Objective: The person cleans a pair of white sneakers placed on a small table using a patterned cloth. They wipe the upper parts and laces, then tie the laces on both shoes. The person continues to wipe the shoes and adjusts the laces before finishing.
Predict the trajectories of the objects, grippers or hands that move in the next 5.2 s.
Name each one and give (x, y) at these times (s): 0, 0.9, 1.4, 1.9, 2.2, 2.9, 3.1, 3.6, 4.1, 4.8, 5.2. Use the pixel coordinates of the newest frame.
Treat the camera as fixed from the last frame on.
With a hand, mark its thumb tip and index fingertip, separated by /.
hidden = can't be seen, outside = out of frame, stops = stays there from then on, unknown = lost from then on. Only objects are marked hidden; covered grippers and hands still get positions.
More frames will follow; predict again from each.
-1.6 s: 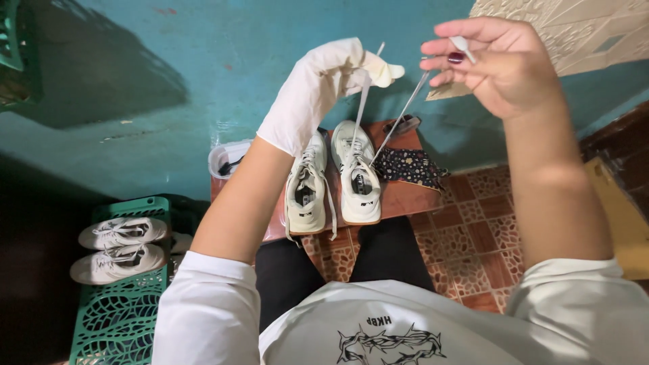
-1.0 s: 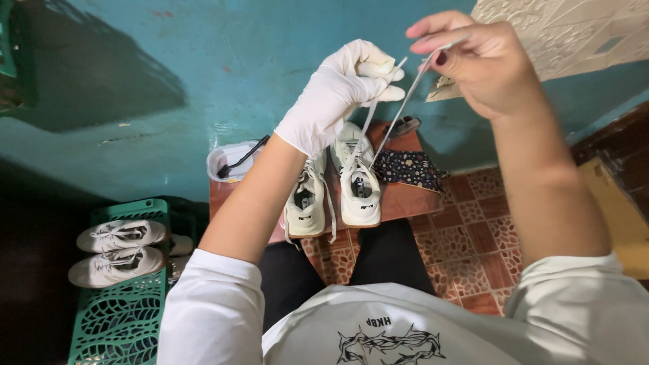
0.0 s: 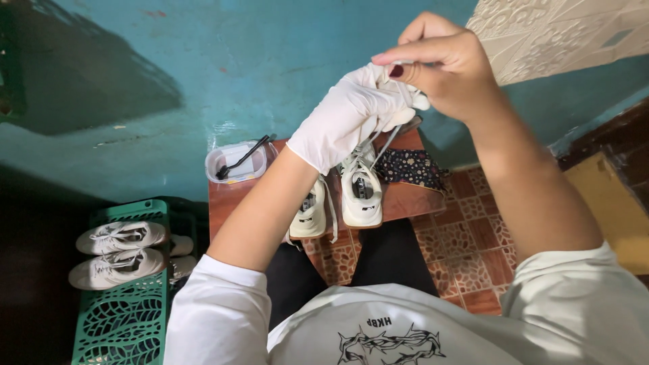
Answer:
left hand: (400, 109)/(413, 92) (409, 95)/(408, 79) (406, 86)/(398, 57) (397, 88)/(379, 56) (378, 74)/(366, 54) (390, 139)/(395, 129) (393, 133)/(393, 126) (382, 107)/(379, 95) (243, 127)/(235, 131) (196, 179)/(230, 138) (272, 172)/(277, 121)
right hand: (386, 70)/(379, 55) (396, 50)/(389, 37) (393, 67)/(388, 45) (391, 96)/(399, 94) (401, 89)/(401, 91) (397, 104)/(400, 103) (394, 105)/(395, 103) (391, 97)/(394, 100) (476, 135)/(476, 130) (372, 194)/(370, 184) (296, 228)/(306, 236)

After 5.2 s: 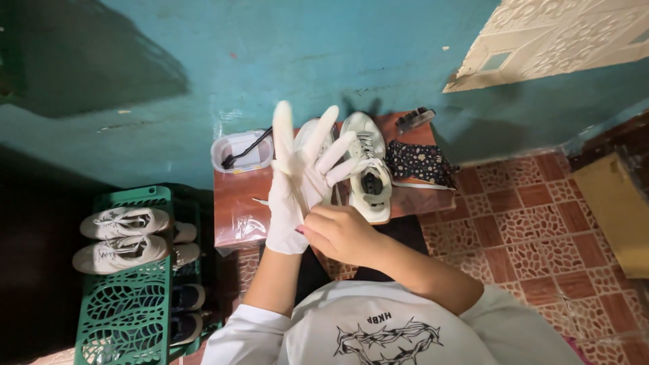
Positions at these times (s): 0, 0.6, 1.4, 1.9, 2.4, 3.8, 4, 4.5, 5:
left hand: (281, 168)/(287, 113) (336, 159)/(307, 113) (358, 175)/(344, 131) (344, 179)/(344, 176) (335, 166)/(340, 164) (368, 158)/(370, 145) (369, 148)/(370, 144) (353, 158)/(353, 158) (378, 155)/(371, 158)
right hand: (302, 225)/(313, 233) (302, 230)/(318, 235) (328, 215)/(333, 223) (384, 173)/(384, 165) (399, 165)/(399, 167) (368, 153)/(371, 130) (367, 154)/(369, 130) (373, 148)/(367, 136) (375, 148)/(372, 138)

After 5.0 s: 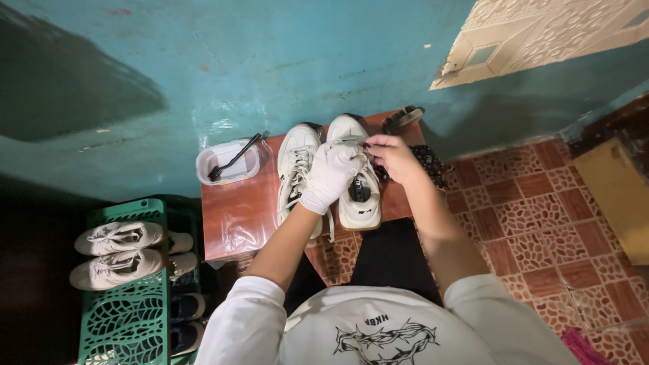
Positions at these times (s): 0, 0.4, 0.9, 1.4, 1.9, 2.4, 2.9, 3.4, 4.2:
white lace-up sneaker: (298, 177) (298, 177) (298, 177) (298, 177) (285, 187) (271, 200) (277, 198) (264, 201) (265, 202)
left hand: (370, 159)/(362, 162) (362, 188)/(354, 186) (362, 188)/(351, 183) (329, 186)/(310, 152) (303, 195)/(289, 185) (296, 200)/(290, 201) (281, 190)/(281, 194) (273, 200)/(269, 200) (303, 202)/(278, 172)
right hand: (367, 149)/(364, 139) (375, 140)/(378, 127) (371, 146)/(370, 137) (382, 143)/(379, 126) (310, 189)/(308, 165) (325, 191)/(317, 166) (341, 180)/(335, 158) (358, 194)/(347, 179) (313, 199)/(306, 186)

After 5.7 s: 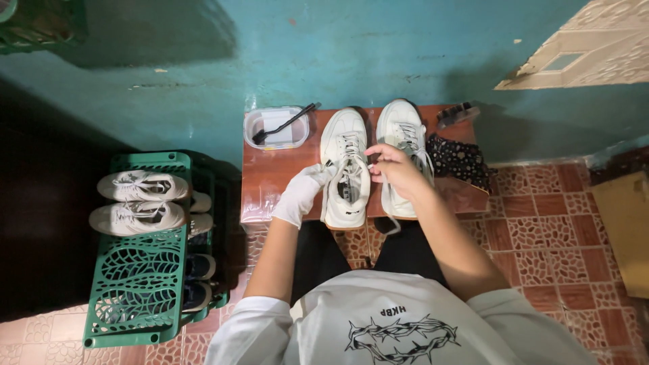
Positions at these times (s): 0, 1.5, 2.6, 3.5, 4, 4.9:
white lace-up sneaker: (345, 166) (343, 165) (348, 175) stops
left hand: (343, 168)/(337, 163) (286, 236)/(287, 237) (364, 112)/(363, 78) (394, 122)/(404, 121) (379, 97)/(387, 103) (379, 107)/(374, 112)
right hand: (375, 165)/(366, 150) (478, 215)/(459, 203) (432, 128)/(438, 104) (416, 96)/(411, 86) (402, 80)/(410, 59) (389, 92)/(396, 85)

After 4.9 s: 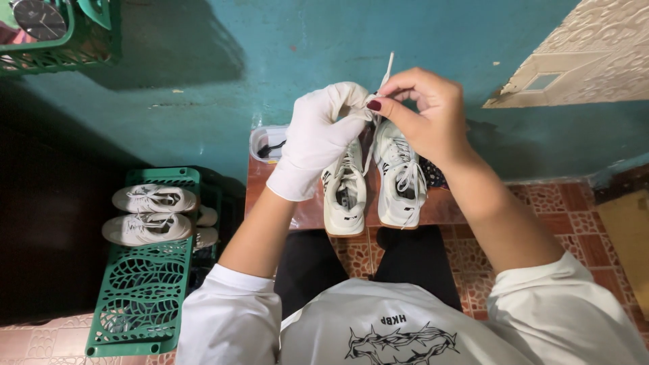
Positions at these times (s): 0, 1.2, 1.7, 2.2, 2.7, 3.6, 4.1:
left hand: (364, 114)/(359, 118) (280, 115)/(270, 113) (228, 207)/(193, 194) (334, 184)/(331, 179) (324, 189)/(320, 191) (350, 161)/(353, 162) (343, 160)/(344, 158)
right hand: (373, 101)/(378, 95) (412, 101)/(417, 96) (453, 170)/(469, 153) (366, 172)/(365, 174) (380, 174)/(382, 177) (351, 167)/(349, 150) (352, 165)/(354, 157)

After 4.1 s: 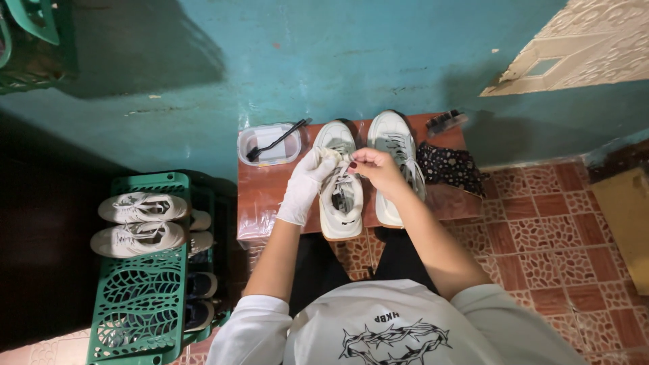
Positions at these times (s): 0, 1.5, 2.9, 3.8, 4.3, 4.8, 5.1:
left hand: (339, 161)/(340, 158) (360, 156)/(360, 163) (353, 171)/(352, 160) (348, 189)/(351, 187) (351, 196)/(350, 197) (321, 213)/(285, 179) (366, 219)/(318, 174)
right hand: (349, 165)/(350, 156) (348, 171)/(352, 165) (353, 168)/(350, 151) (354, 158)/(353, 139) (357, 146)/(350, 142) (468, 146)/(479, 131) (433, 175)/(430, 161)

